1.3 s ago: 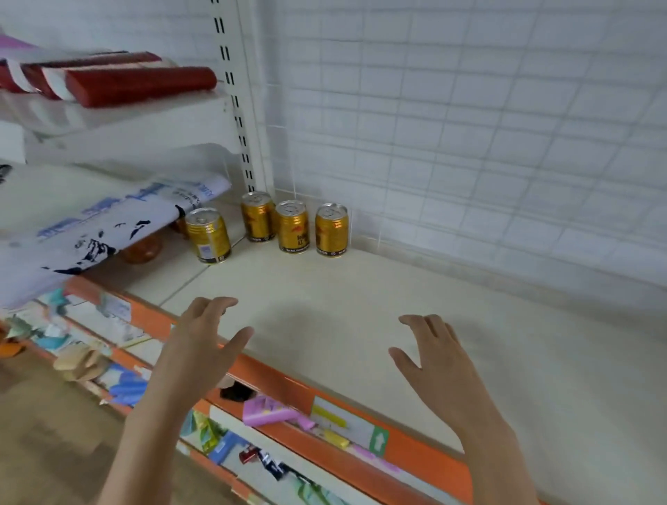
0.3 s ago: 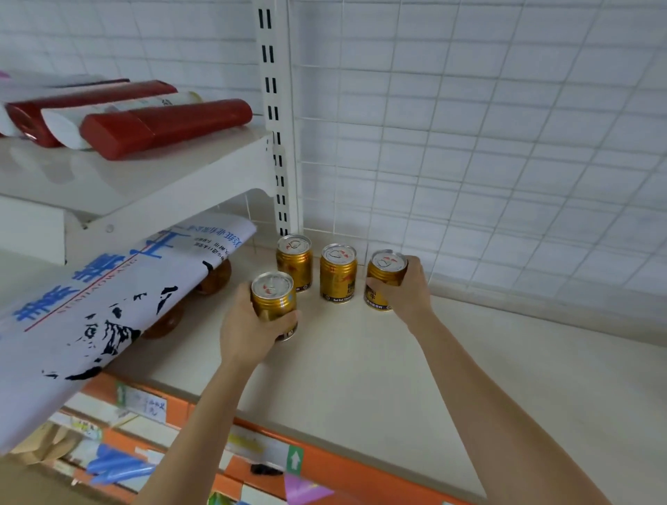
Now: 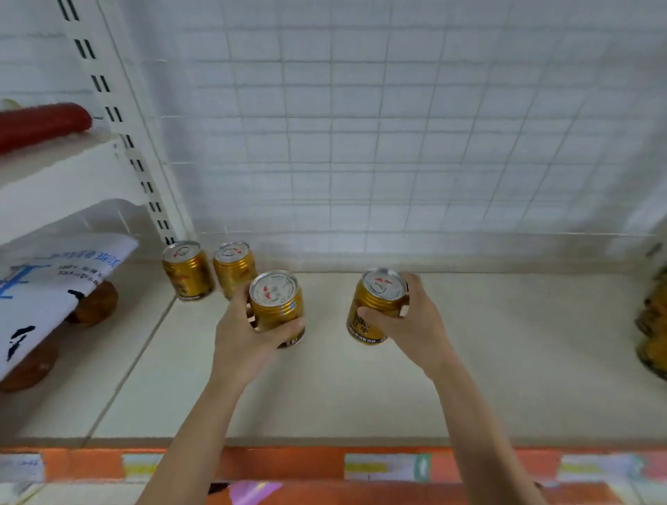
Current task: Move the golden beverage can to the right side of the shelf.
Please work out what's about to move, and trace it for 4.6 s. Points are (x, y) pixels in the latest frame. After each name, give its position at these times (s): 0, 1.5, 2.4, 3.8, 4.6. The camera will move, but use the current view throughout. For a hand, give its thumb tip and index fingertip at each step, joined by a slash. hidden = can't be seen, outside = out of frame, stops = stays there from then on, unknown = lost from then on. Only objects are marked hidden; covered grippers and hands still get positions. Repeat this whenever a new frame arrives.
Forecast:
golden beverage can: (277, 307) outside stops
golden beverage can: (376, 305) outside stops
golden beverage can: (188, 271) (188, 271) (188, 271) outside outside
golden beverage can: (236, 269) (236, 269) (236, 269) outside outside
left hand: (308, 323)/(272, 279) (480, 332)/(472, 309) (163, 336)/(145, 308) outside outside
right hand: (360, 311)/(385, 279) (586, 356)/(583, 325) (266, 327)/(269, 293) outside outside

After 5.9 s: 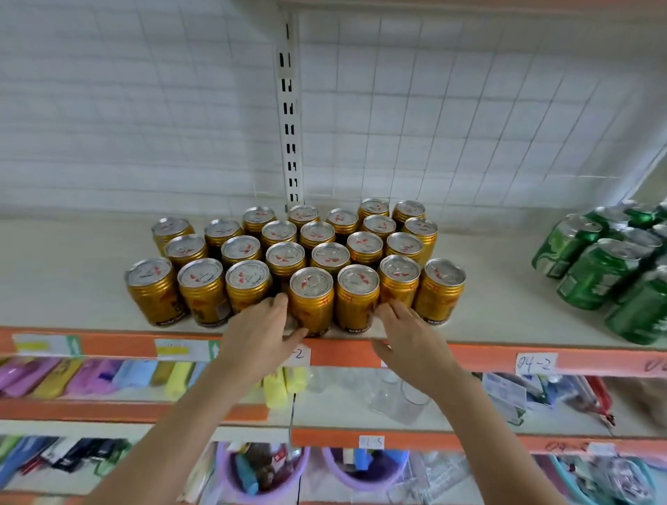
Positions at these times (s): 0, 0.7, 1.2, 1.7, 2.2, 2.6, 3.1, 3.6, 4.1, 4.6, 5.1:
golden beverage can: (172, 235) (174, 238) (176, 240) (213, 218) (223, 221) (223, 220) (222, 219) (223, 220) (222, 218) (221, 219) (222, 209)
golden beverage can: (303, 217) (303, 217) (303, 217) (303, 217) (303, 217) (303, 217) (290, 213) (282, 211) (277, 207) stops
golden beverage can: (342, 223) (342, 223) (342, 223) (342, 223) (342, 223) (342, 223) (342, 223) (342, 223) (332, 216) (318, 218) (321, 213)
left hand: (313, 319)/(290, 303) (178, 240)/(181, 222) (182, 235)/(193, 215) (222, 211)/(225, 193) (232, 219)/(236, 198) (228, 220)/(233, 199) (227, 221)/(235, 199) (227, 222)/(235, 201) (225, 222)/(234, 202) (227, 219)/(234, 199) (223, 245)/(233, 217)
right hand: (369, 333)/(370, 309) (269, 241)/(263, 225) (248, 232)/(250, 199) (249, 221)/(253, 189) (248, 225)/(251, 197) (264, 200)/(277, 186) (277, 217)/(300, 208) (286, 199)/(310, 207) (314, 209)/(340, 208) (304, 191)/(317, 192) (263, 238)/(271, 225)

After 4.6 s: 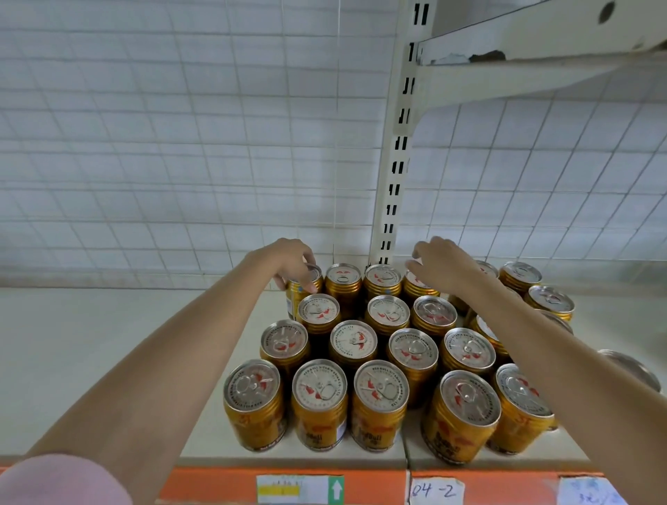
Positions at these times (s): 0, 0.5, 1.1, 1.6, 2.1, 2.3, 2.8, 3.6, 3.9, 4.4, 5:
golden beverage can: (319, 318) (321, 318) (301, 316) (304, 313) (304, 314) (303, 313) (301, 312) stops
golden beverage can: (353, 347) (353, 347) (350, 346) (338, 322) (340, 319) (341, 319) (343, 320) (336, 302) stops
golden beverage can: (477, 277) (477, 277) (477, 277) (477, 277) (477, 277) (477, 277) (477, 277) (474, 286) (464, 289) (471, 288) (471, 288)
left hand: (314, 291)/(314, 264) (325, 332)/(327, 293) (315, 322)/(293, 271) (316, 326)/(295, 272) (319, 321)/(299, 279) (343, 302)/(326, 266) (362, 311)/(353, 285) (428, 288)/(418, 277) (438, 290)/(415, 274) (436, 288)/(415, 264) (437, 288)/(415, 266)
right hand: (405, 258)/(415, 256) (374, 323)/(374, 302) (341, 363)/(342, 326) (331, 322)/(343, 301) (335, 319)/(341, 275) (370, 327)/(382, 292) (399, 292)/(408, 278) (461, 274)/(482, 271) (456, 284)/(457, 256) (475, 304)/(504, 303) (494, 335)/(480, 303)

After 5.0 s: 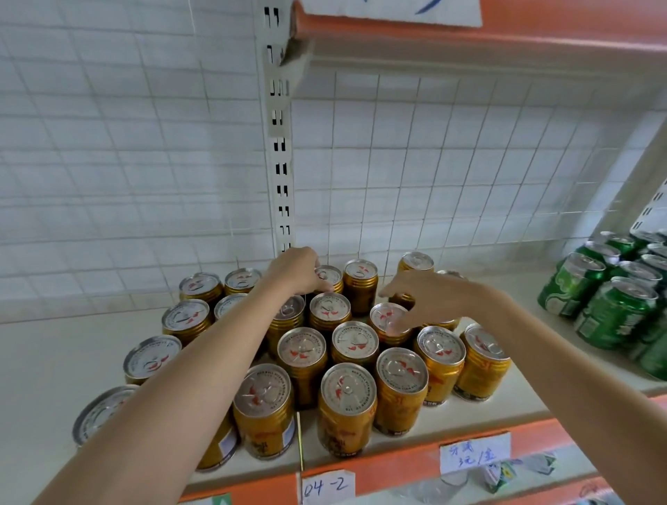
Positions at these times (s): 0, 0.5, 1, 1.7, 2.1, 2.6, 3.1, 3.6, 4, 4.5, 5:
golden beverage can: (390, 325) (373, 309) stops
golden beverage can: hidden hidden hidden (408, 292) (405, 292) (403, 288) (404, 284) stops
golden beverage can: (449, 287) (449, 287) (449, 287) hidden hidden hidden hidden (446, 299) (444, 304) (449, 301) (449, 301)
left hand: (336, 285)/(317, 265) (335, 285)/(317, 264) (335, 285)/(317, 264) (336, 287)/(323, 253) (363, 292)/(357, 265) (363, 285)/(353, 262) (391, 307)/(364, 284) (410, 275)/(393, 253) (412, 282)/(400, 275) (313, 309)/(315, 293) (187, 364)/(172, 333)
right hand: (381, 323)/(373, 294) (365, 309)/(381, 297) (349, 280)/(359, 262) (395, 294)/(396, 260) (392, 293)/(395, 265) (397, 280)/(401, 262) (405, 312)/(433, 307) (443, 298)/(451, 265) (440, 314)/(439, 275) (357, 328)/(338, 298) (278, 349)/(311, 349)

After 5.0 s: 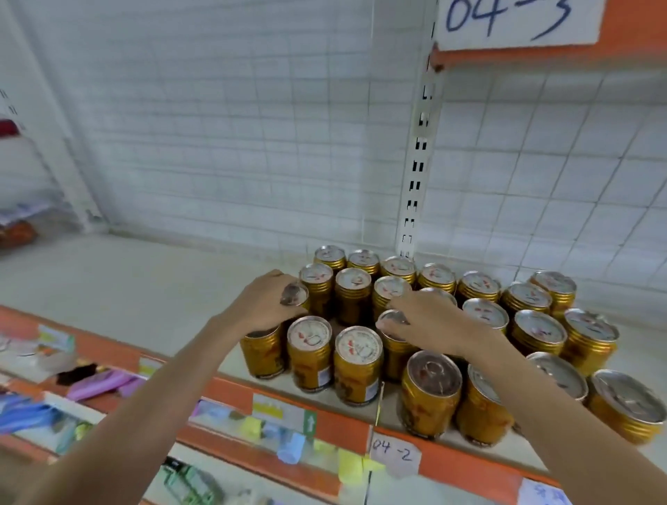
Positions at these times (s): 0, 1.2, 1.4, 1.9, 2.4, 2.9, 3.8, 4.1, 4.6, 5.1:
golden beverage can: (428, 394) (428, 394) (428, 394) (428, 394) (428, 394) (428, 394) (428, 394) (428, 394) (428, 394) (375, 380)
golden beverage can: (485, 408) (485, 408) (485, 408) (485, 408) (485, 408) (485, 408) (486, 402) (480, 380) (479, 370) (482, 365)
golden beverage can: (292, 302) (286, 306) (289, 305) (306, 306) (298, 304) stops
golden beverage can: (357, 364) (343, 324) (337, 314) stops
golden beverage can: (397, 340) (397, 340) (394, 340) (392, 339) (385, 337) (385, 338) (382, 343) (382, 349) (387, 347) (383, 322)
left hand: (309, 308)/(303, 283) (314, 329)/(321, 293) (302, 311)/(289, 280) (320, 312)/(298, 290) (318, 301)/(294, 285) (405, 328)/(394, 285) (407, 335)/(397, 298) (440, 330)/(435, 288) (419, 342)/(424, 310) (268, 346)/(264, 305)
right hand: (377, 318)/(406, 329) (340, 327)/(351, 287) (354, 321)/(375, 284) (367, 338)/(393, 297) (363, 334)/(388, 296) (440, 347)/(464, 354) (467, 363)/(473, 335) (474, 386)/(487, 339) (448, 372)/(460, 326) (346, 388)/(366, 335)

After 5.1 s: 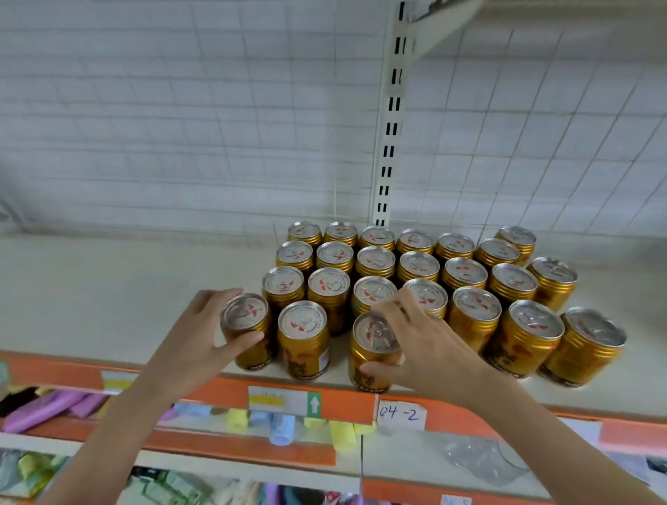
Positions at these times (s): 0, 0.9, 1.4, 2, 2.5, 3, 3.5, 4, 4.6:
golden beverage can: (249, 330) (274, 335) (283, 337) (275, 336) stops
golden beverage can: (303, 338) (325, 343) (321, 335) stops
golden beverage can: (375, 351) (365, 362) (378, 350) (383, 354) (382, 352) (382, 353) (385, 354) (378, 347) (378, 347)
golden beverage can: (473, 318) (473, 318) (473, 318) (517, 347) (508, 366) (477, 357) (437, 356) (436, 362) (444, 363)
golden beverage can: (582, 346) (582, 346) (582, 346) (582, 346) (582, 346) (582, 346) (582, 346) (583, 351) (504, 363)
left hand: (261, 335)/(247, 292) (291, 347)/(271, 295) (314, 331)/(309, 287) (413, 354)/(407, 306) (410, 353)/(407, 310) (411, 355)/(406, 308) (441, 354)/(421, 302) (489, 342)/(471, 297) (522, 336)/(472, 297)
right hand: (353, 363)/(364, 307) (312, 355)/(327, 298) (374, 363)/(381, 311) (467, 332)/(478, 284) (487, 372)/(492, 308) (459, 368)/(466, 299) (436, 355)/(438, 296) (573, 356)/(583, 308) (489, 375)/(508, 321)

